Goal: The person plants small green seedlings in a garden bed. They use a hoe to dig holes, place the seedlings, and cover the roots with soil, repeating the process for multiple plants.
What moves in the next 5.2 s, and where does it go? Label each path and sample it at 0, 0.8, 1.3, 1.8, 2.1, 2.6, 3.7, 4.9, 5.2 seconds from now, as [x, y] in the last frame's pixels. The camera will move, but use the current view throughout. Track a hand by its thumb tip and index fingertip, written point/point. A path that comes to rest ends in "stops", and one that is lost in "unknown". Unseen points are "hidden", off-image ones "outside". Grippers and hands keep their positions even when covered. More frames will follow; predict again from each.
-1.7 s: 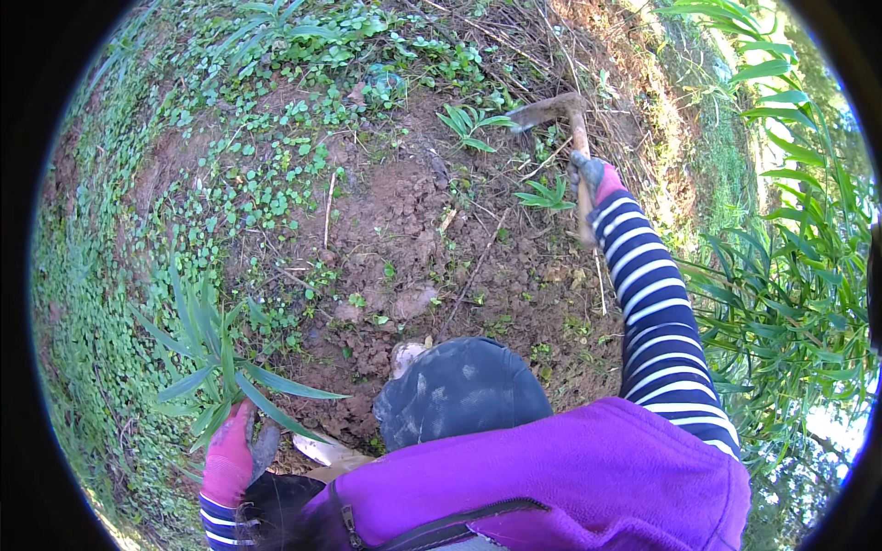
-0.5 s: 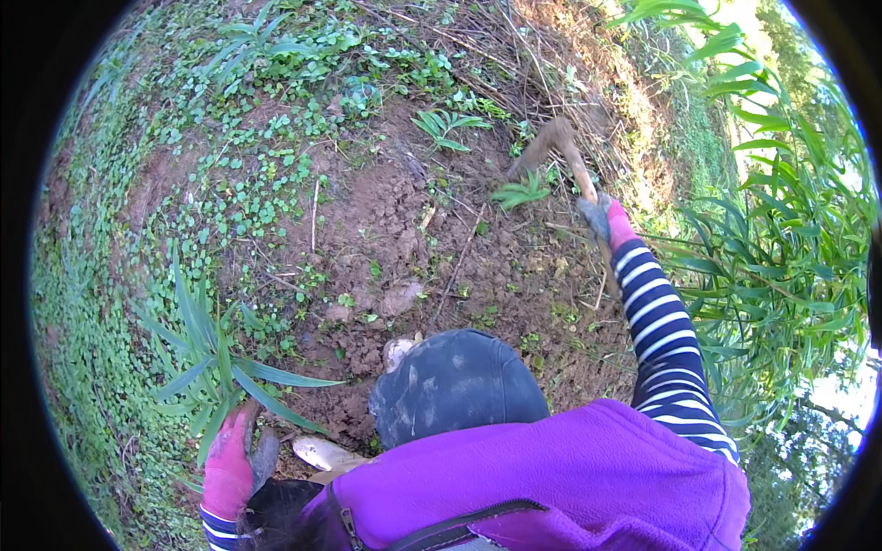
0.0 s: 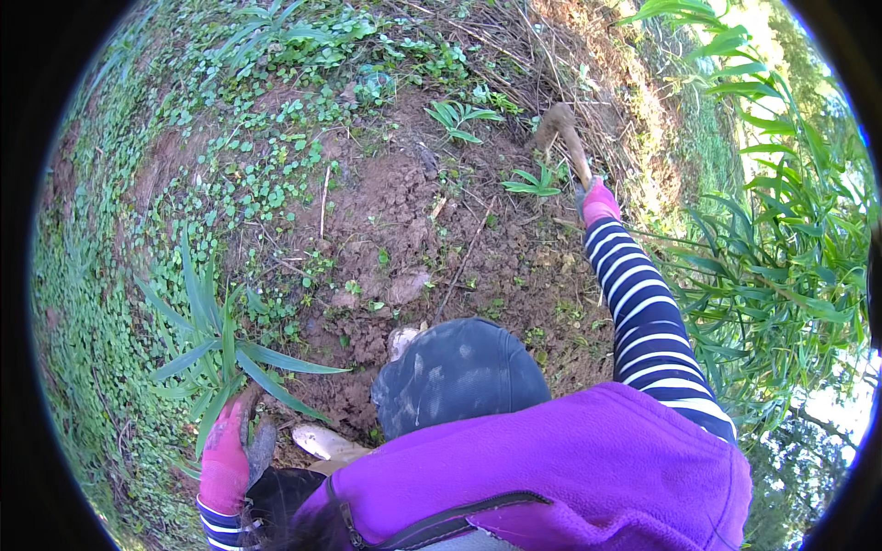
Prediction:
short wooden-handled hoe: [573, 146] [590, 190] [517, 127] [536, 151] [493, 37] [500, 107] [476, 60] [439, 47] [486, 79]
left hand: [265, 427]/[253, 390] [264, 425]/[254, 388] [268, 420]/[255, 388] [274, 413]/[258, 382] [268, 409]/[253, 382] [265, 414]/[251, 384] [264, 421]/[249, 390] stops
right hand: [578, 186]/[590, 185] [575, 219]/[581, 224] [495, 157]/[502, 163] [540, 191]/[544, 196] [492, 84]/[500, 86] [490, 137]/[495, 140] [512, 83]/[517, 77] [481, 80]/[489, 76] [533, 95]/[535, 91]

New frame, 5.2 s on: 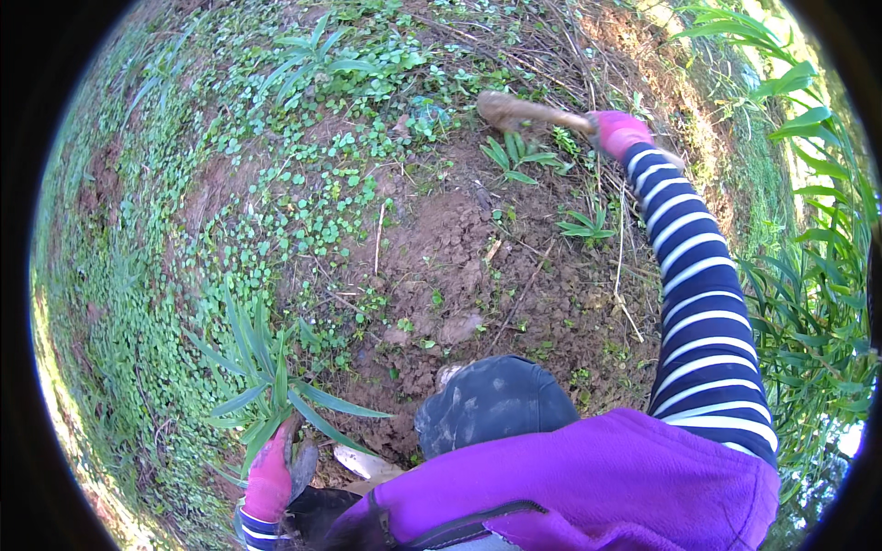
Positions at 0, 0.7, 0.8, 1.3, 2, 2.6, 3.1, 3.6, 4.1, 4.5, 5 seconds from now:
short wooden-handled hoe: [540, 113] [549, 101] [540, 85] [545, 96] [518, 157] [518, 174] [495, 193] [541, 177] [571, 194] [601, 208] [589, 241]
left hand: [311, 449]/[297, 416] [310, 450]/[299, 417] [310, 444]/[297, 412] [309, 446]/[300, 413] [305, 447]/[294, 417] [312, 451]/[301, 417] [310, 453]/[300, 421] [310, 452]/[298, 420] [309, 453]/[299, 420] [326, 446]/[312, 412] [351, 426]/[349, 383]
right hand: [589, 131]/[590, 126] [590, 142]/[596, 136] [565, 136]/[575, 135] [552, 147]/[564, 151] [504, 186]/[508, 197] [510, 224]/[517, 225] [518, 250]/[523, 249] [531, 219]/[536, 225] [573, 227]/[564, 234] [574, 258]/[579, 266] [553, 304]/[556, 298]

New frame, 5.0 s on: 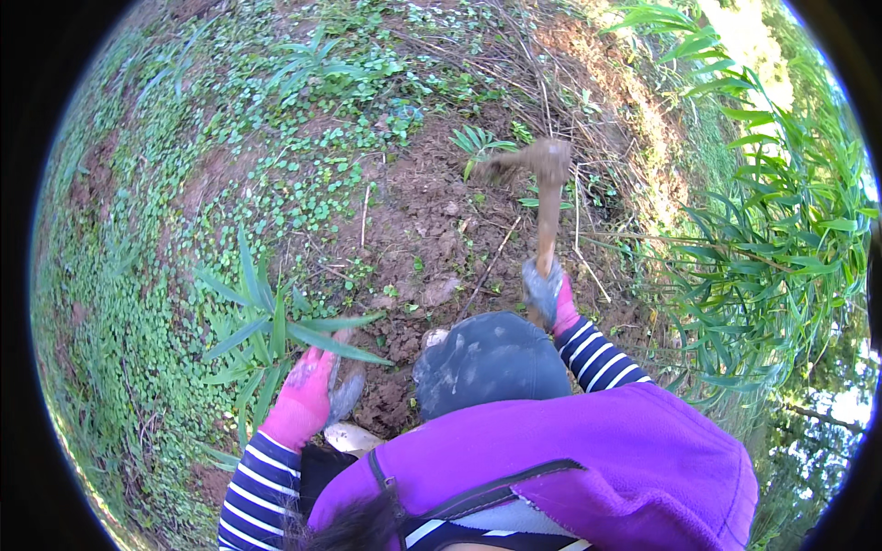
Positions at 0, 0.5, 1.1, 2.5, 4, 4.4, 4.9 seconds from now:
short wooden-handled hoe: [549, 209] [525, 165] [395, 230] [279, 270] [257, 346] [266, 368] [271, 388]
left hand: [346, 377]/[344, 330] [255, 318]/[232, 286] [209, 324]/[196, 293] [303, 360]/[295, 316] [392, 458]/[394, 445] [171, 429]/[150, 407] [158, 442]/[142, 422]
right hand: [523, 268]/[524, 264] [496, 244]/[501, 242] [426, 262]/[432, 257] [296, 296]/[297, 282] [281, 359]/[278, 341] [285, 385]/[283, 366] [291, 403]/[286, 383]

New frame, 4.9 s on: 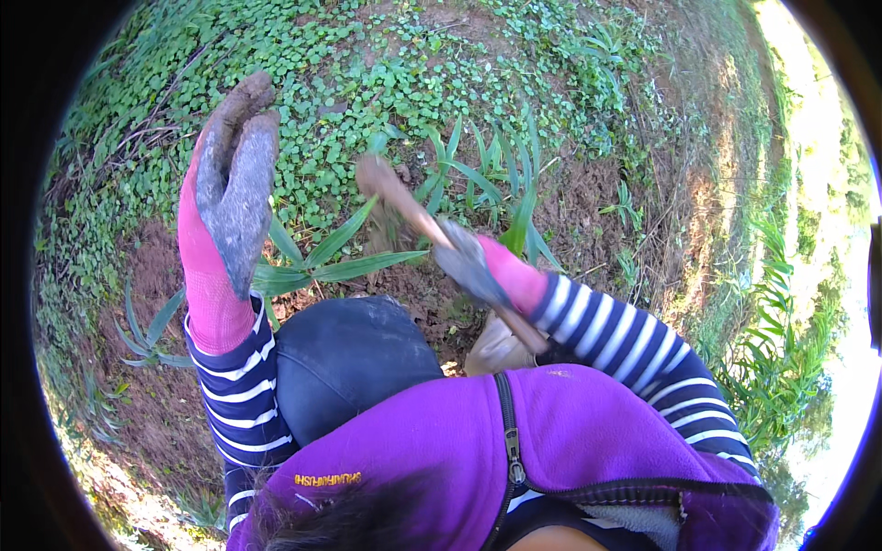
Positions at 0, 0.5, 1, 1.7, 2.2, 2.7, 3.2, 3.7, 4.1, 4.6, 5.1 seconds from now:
short wooden-handled hoe: [415, 215] [392, 210] [420, 259] [471, 305] [519, 324] [575, 252] stops
clump of weeds with soil: hidden hidden hidden hidden hidden hidden [430, 288] [423, 226] [418, 169] [412, 95] [283, 51]
left hand: [261, 123]/[256, 84] [266, 116]/[264, 71] [255, 120]/[252, 72] [356, 213]/[360, 201] [399, 246]/[403, 239] [422, 238]/[424, 231] [415, 275]/[428, 266] [418, 217]/[424, 199] [408, 202]/[399, 198] [402, 116]/[403, 108] [279, 51]/[283, 39]
right hand: [437, 246]/[427, 225] [428, 268]/[421, 237] [483, 311]/[465, 267] [548, 334]/[526, 310] [602, 344]/[577, 316] [610, 279]/[602, 259] [607, 281]/[602, 254] [601, 280]/[603, 258] [601, 281]/[602, 260] [602, 281]/[603, 262] [605, 282]/[607, 266]

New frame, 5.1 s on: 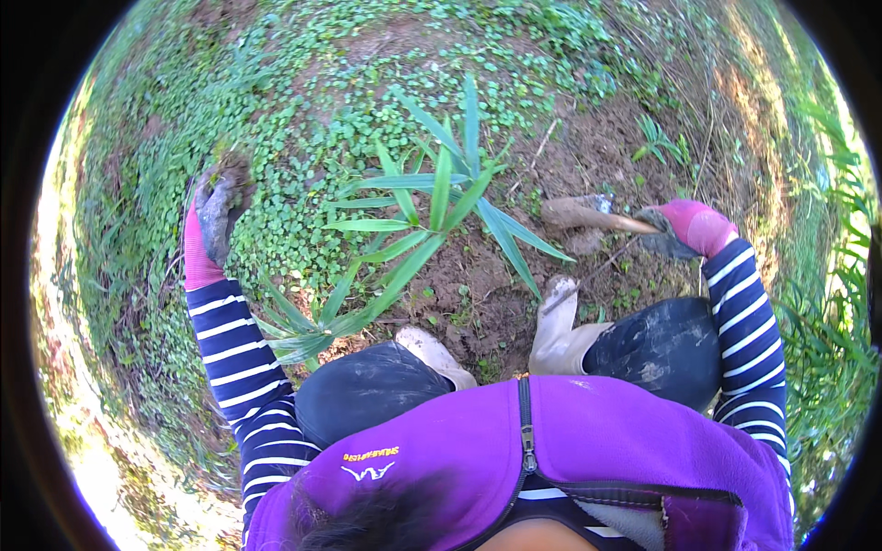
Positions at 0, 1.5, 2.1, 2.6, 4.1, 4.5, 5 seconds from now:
short wooden-handled hoe: [606, 220] [605, 216] [606, 216] [607, 217] [592, 195] [603, 183] [603, 191]
clump of weeds with soil: [233, 171] hidden [462, 253] [392, 179] [231, 283] hidden hidden
left hand: [226, 176]/[230, 159] [391, 212]/[396, 184] [426, 259]/[439, 252] [393, 224]/[401, 201] [251, 288]/[247, 264] outside [214, 425]/[204, 417]
right hand: [647, 245]/[646, 225] [645, 240]/[645, 223] [644, 239]/[640, 220] [644, 242]/[643, 224] [628, 188]/[631, 186] [612, 157]/[618, 153] [627, 201]/[632, 192]

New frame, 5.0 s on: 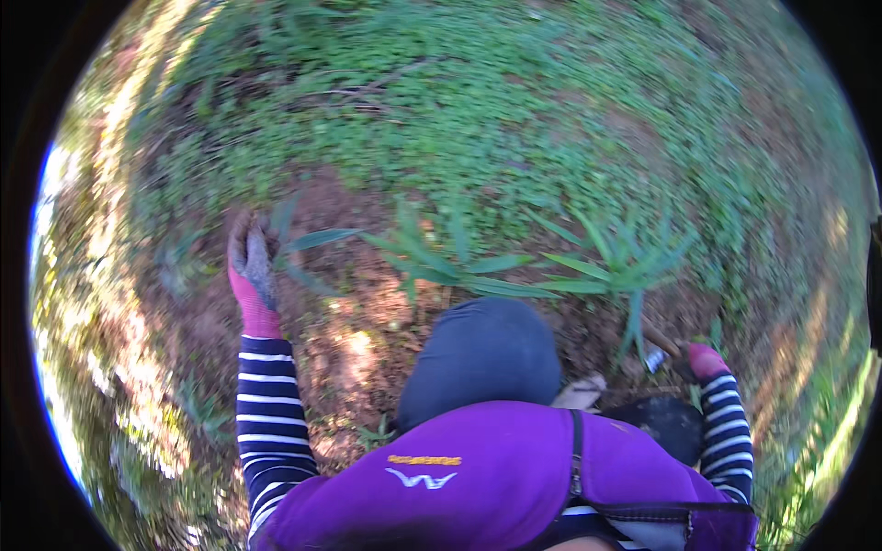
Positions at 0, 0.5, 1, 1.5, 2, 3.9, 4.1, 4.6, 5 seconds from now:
short wooden-handled hoe: [666, 343] [677, 164] [526, 239] [469, 227] [452, 227] [413, 164] [381, 161] [417, 149] [461, 199]
left hand: [256, 236]/[249, 220] [469, 299]/[475, 279] [444, 315]/[451, 290] [430, 307]/[433, 285] [418, 306]/[419, 286] [442, 259]/[447, 247] [417, 251]/[422, 239] [402, 253]/[410, 244] [401, 248]/[409, 241]
right hand: [676, 360]/[681, 358] [675, 226]/[679, 199] [544, 278]/[542, 243] [492, 244]/[491, 233] [485, 258]/[474, 230] [459, 205]/[448, 166] [433, 198]/[423, 166] [460, 184]/[452, 174] [490, 231]/[483, 201]

